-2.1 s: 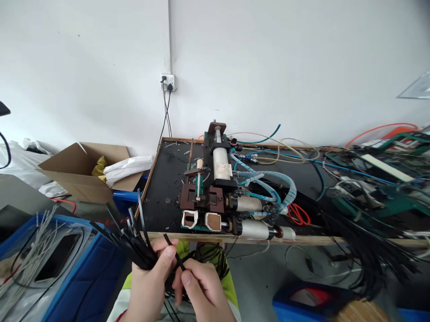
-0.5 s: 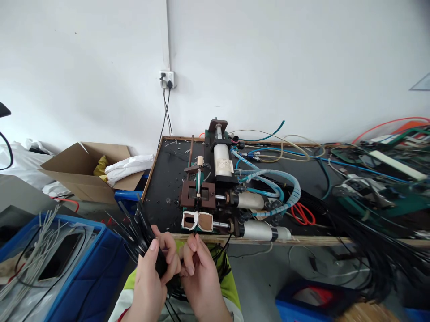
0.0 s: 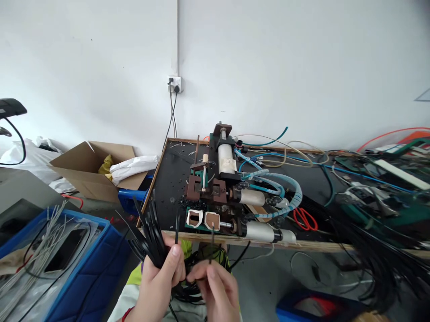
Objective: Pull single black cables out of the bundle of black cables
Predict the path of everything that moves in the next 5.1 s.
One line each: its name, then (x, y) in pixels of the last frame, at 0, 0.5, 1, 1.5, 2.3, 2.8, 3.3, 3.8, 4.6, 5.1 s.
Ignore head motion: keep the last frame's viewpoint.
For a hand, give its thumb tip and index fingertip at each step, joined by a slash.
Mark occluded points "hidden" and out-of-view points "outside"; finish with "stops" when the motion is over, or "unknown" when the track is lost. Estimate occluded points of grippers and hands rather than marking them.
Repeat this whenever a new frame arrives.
bundle of black cables: (157, 252) (177, 277) (165, 268) (155, 264) (150, 251) (154, 252) (154, 248) (155, 241) (156, 245) (159, 247)
single black cable: hidden hidden (198, 276) (181, 261) (201, 238) (189, 258) (188, 257) (202, 239) stops
left hand: (176, 242)/(174, 248) (205, 282)/(201, 283) (195, 266)/(192, 263) (188, 263)/(180, 270) (158, 247)/(171, 244) (187, 246)/(182, 247) (178, 238)/(176, 228) (162, 235)/(170, 234) (164, 237)/(172, 232) (172, 236)/(174, 236)

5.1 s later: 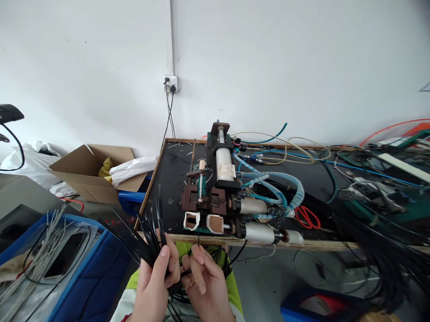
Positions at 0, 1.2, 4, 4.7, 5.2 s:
bundle of black cables: (154, 251) (170, 281) (155, 265) (146, 243) (158, 242)
single black cable: hidden hidden (187, 264) (204, 243) (193, 245)
left hand: (167, 240)/(170, 239) (192, 277)/(190, 283) (185, 256)/(184, 249) (160, 227)/(169, 219) (185, 232)/(180, 224)
right hand: (203, 245)/(200, 262) (208, 287)/(207, 281) (191, 272)/(183, 281) (201, 246)/(198, 255) (195, 253)/(187, 268)

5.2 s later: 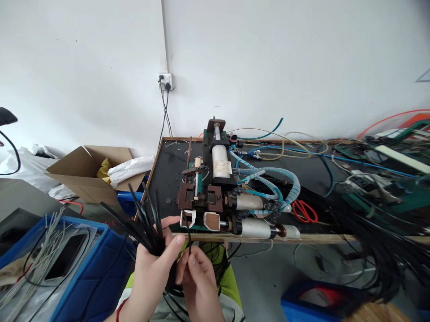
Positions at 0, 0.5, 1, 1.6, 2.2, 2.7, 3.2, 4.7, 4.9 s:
bundle of black cables: (153, 241) (150, 241) (156, 238) (154, 236) (152, 242) (148, 262) hidden (144, 254) (145, 254)
single black cable: (189, 243) (195, 244) (200, 239) (198, 238) (195, 239) (228, 267) hidden hidden hidden
single black cable: hidden hidden hidden hidden hidden hidden (196, 259) (203, 241) (199, 240)
left hand: (180, 230)/(176, 222) (170, 228)/(174, 215) (172, 224)/(183, 217) (163, 223)/(182, 216) (168, 227)/(169, 242) (166, 251)/(169, 255) unknown
right hand: (191, 251)/(183, 266) (197, 249)/(189, 265) (202, 241)/(197, 251) (200, 240)/(195, 249) (198, 240)/(192, 249) (206, 276)/(200, 276) (197, 275)/(194, 270) (203, 248)/(200, 262) (200, 246)/(199, 261)

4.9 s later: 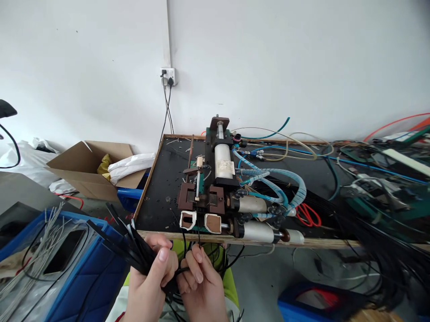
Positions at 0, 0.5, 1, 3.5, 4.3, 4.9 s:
bundle of black cables: (142, 257) (138, 257) (135, 258) (140, 281) (134, 263) (133, 257)
single black cable: hidden hidden hidden (164, 266) (179, 266) (197, 248)
left hand: (162, 244)/(167, 246) (156, 242)/(166, 250) (148, 241)/(162, 246) (172, 270)/(169, 283) (160, 245)/(163, 241) (143, 242)/(153, 237)

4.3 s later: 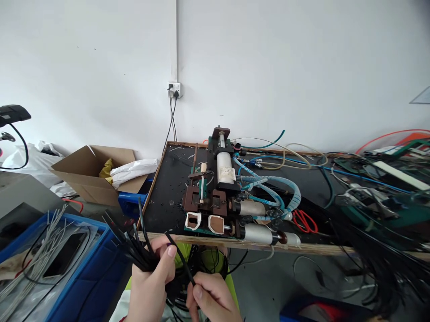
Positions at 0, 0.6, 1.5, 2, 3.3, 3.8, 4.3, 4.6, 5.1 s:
bundle of black cables: (145, 258) (146, 251) (143, 254) (142, 254) (151, 272) (140, 265) (152, 254) (153, 246) (150, 247)
single black cable: (185, 264) (201, 248) (198, 249) (199, 249) hidden hidden hidden hidden hidden
single black cable: hidden hidden hidden hidden (188, 245) (196, 251) (205, 257) (205, 244) (200, 244)
left hand: (169, 242)/(170, 239) (155, 238)/(163, 235) (156, 240)/(164, 227) (158, 239)/(163, 239) (177, 263)/(180, 272) (163, 253)/(182, 256) (172, 243)/(176, 234) (160, 240)/(166, 236) (157, 239)/(166, 236)
right hand: (192, 278)/(187, 306) (205, 255)/(201, 273) (200, 253)/(197, 271) (201, 254)/(199, 272) unknown

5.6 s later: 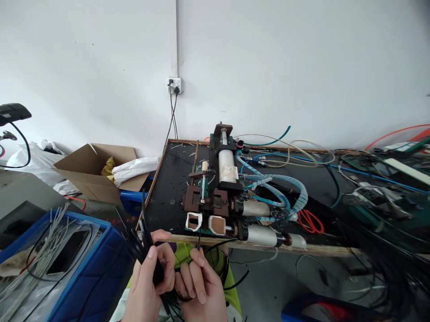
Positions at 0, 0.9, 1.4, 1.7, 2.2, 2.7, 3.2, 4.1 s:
bundle of black cables: (145, 252) (150, 275) (163, 289) (168, 292) (156, 274) (137, 255) (138, 254) (142, 251)
single black cable: (199, 246) (208, 263) hidden hidden hidden hidden hidden hidden
single black cable: hidden hidden hidden (203, 266) (184, 270) (179, 285) (206, 251) (200, 247)
left hand: (155, 242)/(165, 236) (171, 264)/(180, 269) (186, 282)/(199, 289) (196, 288)/(196, 313) (176, 262)/(183, 262) (165, 242)/(166, 248) (154, 237)/(168, 239) (153, 240)/(159, 247)
right hand: (203, 250)/(198, 265) (209, 272)/(202, 279) unknown

